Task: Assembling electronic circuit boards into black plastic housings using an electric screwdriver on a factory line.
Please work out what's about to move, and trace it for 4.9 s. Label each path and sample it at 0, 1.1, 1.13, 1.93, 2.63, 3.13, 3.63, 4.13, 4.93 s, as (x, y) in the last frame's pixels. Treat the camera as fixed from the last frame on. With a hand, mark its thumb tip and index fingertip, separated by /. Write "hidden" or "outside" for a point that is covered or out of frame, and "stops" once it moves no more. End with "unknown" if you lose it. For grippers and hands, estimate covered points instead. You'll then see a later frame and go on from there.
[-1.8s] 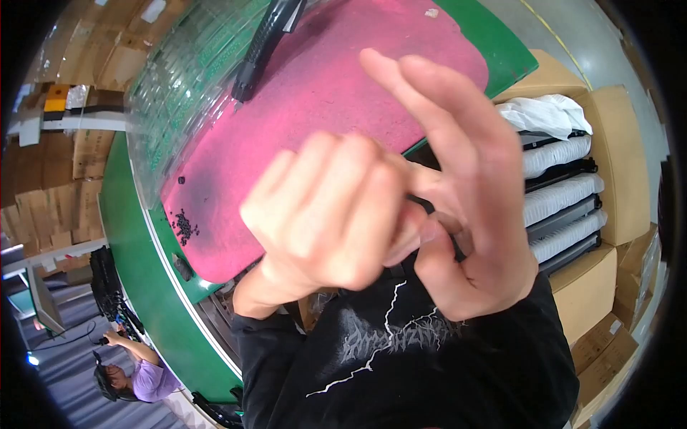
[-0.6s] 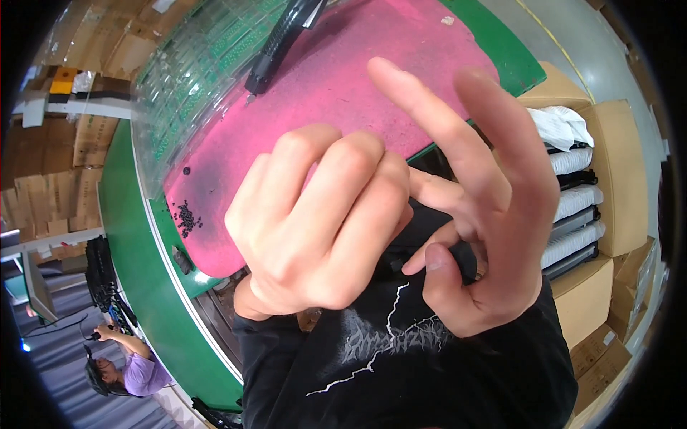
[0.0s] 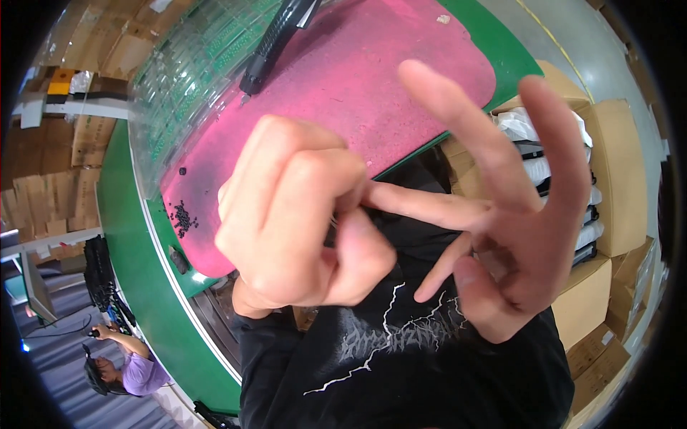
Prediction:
black plastic housing: (603, 177) (603, 177) (603, 177) (603, 177) (540, 187) (623, 159) (350, 142) (310, 149) (315, 151)
green circuit board: hidden hidden hidden hidden hidden hidden hidden outside (203, 124)
left hand: (361, 205)/(342, 181) (441, 144)/(452, 142) (446, 143)/(457, 141) (493, 160)/(487, 158) (354, 219)/(357, 217) (357, 235)/(364, 230) (259, 123)/(250, 103) (250, 148)/(244, 142) (221, 151)/(176, 115)
right hand: (463, 253)/(542, 83) (490, 232)/(568, 92) (496, 230)/(571, 94) (556, 225)/(619, 131) (517, 196)/(521, 197) (645, 199)/(645, 181) (358, 211)/(320, 207) (219, 10)/(211, 0) (224, 96)/(198, 98)

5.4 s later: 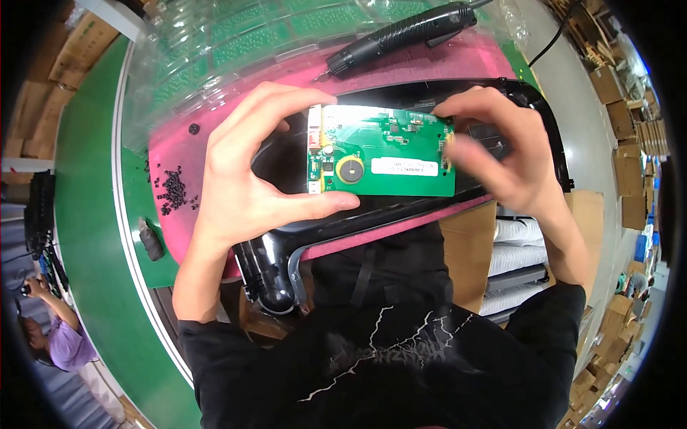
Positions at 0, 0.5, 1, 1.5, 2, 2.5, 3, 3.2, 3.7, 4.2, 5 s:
black electric screwdriver: (403, 38) (403, 38) (403, 38) (403, 38) (403, 38) outside (506, 72) (557, 134) (545, 159) (542, 119) (486, 58)
small black screws: hidden hidden hidden hidden hidden (182, 174) (359, 138) (374, 114) (379, 141) hidden hidden
left hand: (345, 195)/(328, 100) (334, 211)/(329, 150) (327, 202)/(322, 137) (328, 199)/(326, 134) (165, 191)/(159, 170) (178, 180)/(175, 166) (329, 122)/(331, 98) (366, 112)/(366, 108) (365, 146)/(370, 134) (329, 130)/(341, 117) (296, 161)/(340, 147)
right hand: (443, 160)/(445, 109) (425, 180)/(424, 131) (418, 174)/(415, 126) (425, 170)/(417, 123) (511, 36)/(506, 24) outside unknown

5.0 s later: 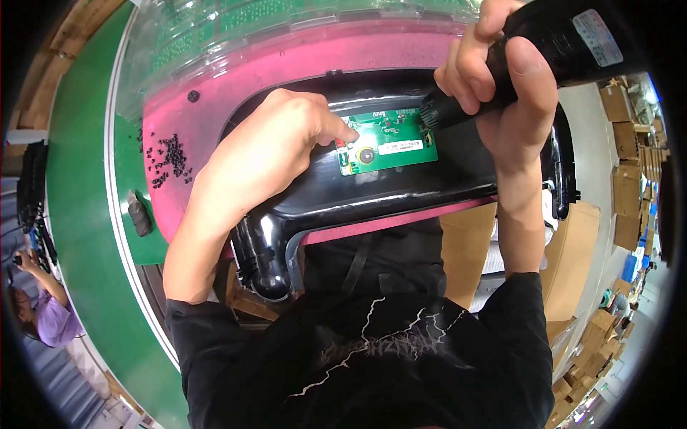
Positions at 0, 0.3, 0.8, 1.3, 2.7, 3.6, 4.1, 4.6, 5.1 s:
black electric screwdriver: (521, 59) (545, 97) (541, 161) (523, 145) (491, 64) (535, 125) (521, 131) (490, 93) (529, 144)
small black screws: hidden hidden (401, 145) (380, 140) hidden (375, 130) (367, 124) (362, 120) (357, 117)
left hand: (304, 139)/(353, 129) (323, 131)/(357, 117) (379, 152)/(392, 108) (367, 134)/(383, 114) (317, 129)/(326, 116) (369, 127)/(379, 103) (357, 112)/(377, 90) (330, 87)/(369, 68) (352, 112)/(407, 83)
right hand: (504, 32)/(470, 26) (603, 120)/(540, 38) (649, 217)/(611, 86) (649, 215)/(610, 93) (507, 58)/(418, 11) unknown

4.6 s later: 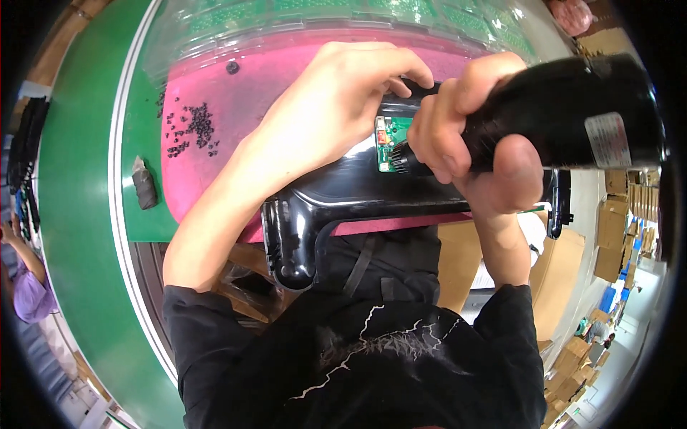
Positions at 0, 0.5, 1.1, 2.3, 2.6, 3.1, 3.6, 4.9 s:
black electric screwdriver: (531, 120) (555, 167) (551, 188) (560, 88) (517, 50) (511, 60) (484, 64) (502, 65)
small black screws: (414, 123) (405, 119) (408, 135) hidden hidden hidden hidden hidden
left hand: (381, 86)/(421, 77) (400, 114)/(456, 97) (406, 130)/(451, 101) (348, 34)/(347, 23) (343, 50)/(351, 42) (353, 81)/(359, 66) (371, 82)/(372, 76) (397, 94)/(395, 85)
right hand: (518, 143)/(457, 75) (640, 278)/(636, 161) (625, 297)/(635, 172) (490, 82)/(492, 59) (505, 10)/(489, 14) (460, 40)/(503, 31) (479, 63)/(487, 27) unknown

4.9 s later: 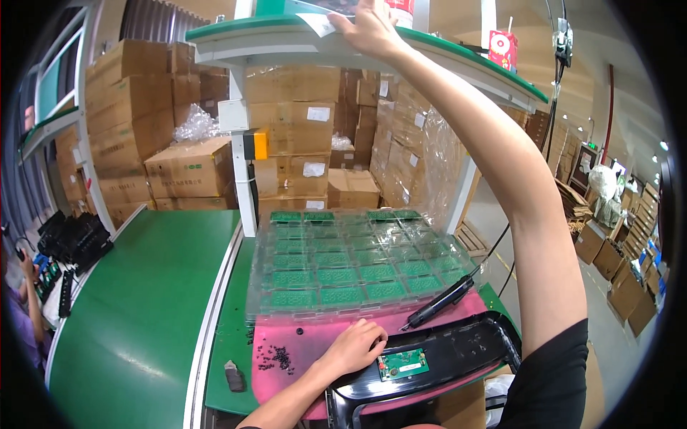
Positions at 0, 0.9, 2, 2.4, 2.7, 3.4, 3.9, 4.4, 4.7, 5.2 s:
black electric screwdriver: (440, 304) (440, 304) (450, 295) (480, 312) (479, 316) (441, 305) (448, 303) (454, 301) stops
black plastic housing: (424, 365) (424, 365) (424, 365) (424, 365) (424, 365) (399, 373) (428, 328) (166, 339) (113, 349) (167, 395)
green circuit board: (403, 365) (403, 365) (403, 365) (403, 365) (403, 365) (389, 367) (362, 356) (297, 382) (251, 394) (176, 403)
black plastic housing: outside outside outside outside outside outside outside outside outside (541, 384)
left hand: (384, 343)/(382, 338) (381, 345)/(380, 340) (369, 336)/(376, 326) (369, 340)/(374, 329) (370, 340)/(374, 329) (352, 344)/(347, 334) (317, 345)/(309, 332) (138, 378)/(137, 357) (100, 343)/(106, 339) outside/(493, 383)
right hand: (332, 15)/outside (340, 26)/(351, 5) (474, 276)/(458, 282) (485, 305)/(453, 309) (484, 313)/(454, 316) (475, 285)/(466, 283) (542, 381)/(550, 379) outside outside (589, 359)/(584, 349)

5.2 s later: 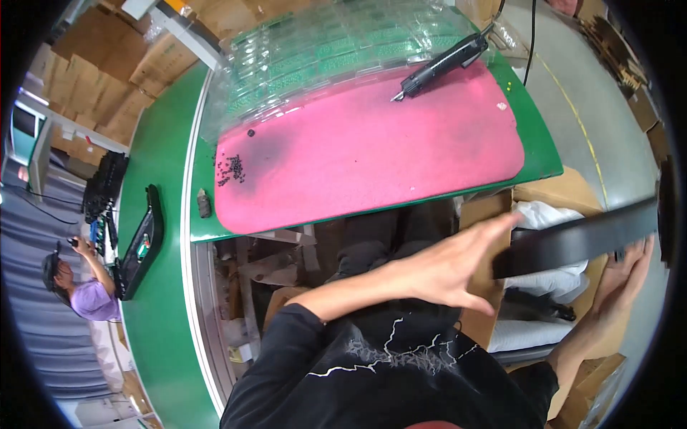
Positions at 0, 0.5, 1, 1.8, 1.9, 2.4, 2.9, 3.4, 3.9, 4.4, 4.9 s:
black plastic housing: (580, 245) (410, 169) (394, 165) (384, 168) stops
green circuit board: hidden hidden outside (334, 50) (340, 76) (347, 111) (362, 136) (367, 145) (376, 151) (373, 152) (360, 143)
left hand: (487, 301)/(501, 207) (303, 213)/(296, 189) (345, 142)/(331, 136) (308, 101)/(286, 55) (314, 111)/(294, 58) (331, 143)/(318, 86) (333, 167)/(329, 102) (330, 181)/(332, 129) (341, 183)/(337, 143) (339, 184)/(337, 143) (332, 167)/(327, 126)
right hand: (641, 252)/(638, 228) (479, 201)/(476, 181) (374, 7)/outside (329, 32)/(333, 29) (335, 57)/(339, 53) (389, 87)/(383, 72) (409, 122)/(403, 100) (415, 163)/(407, 118) (419, 166)/(409, 128) (417, 165)/(405, 129) (430, 151)/(415, 108)

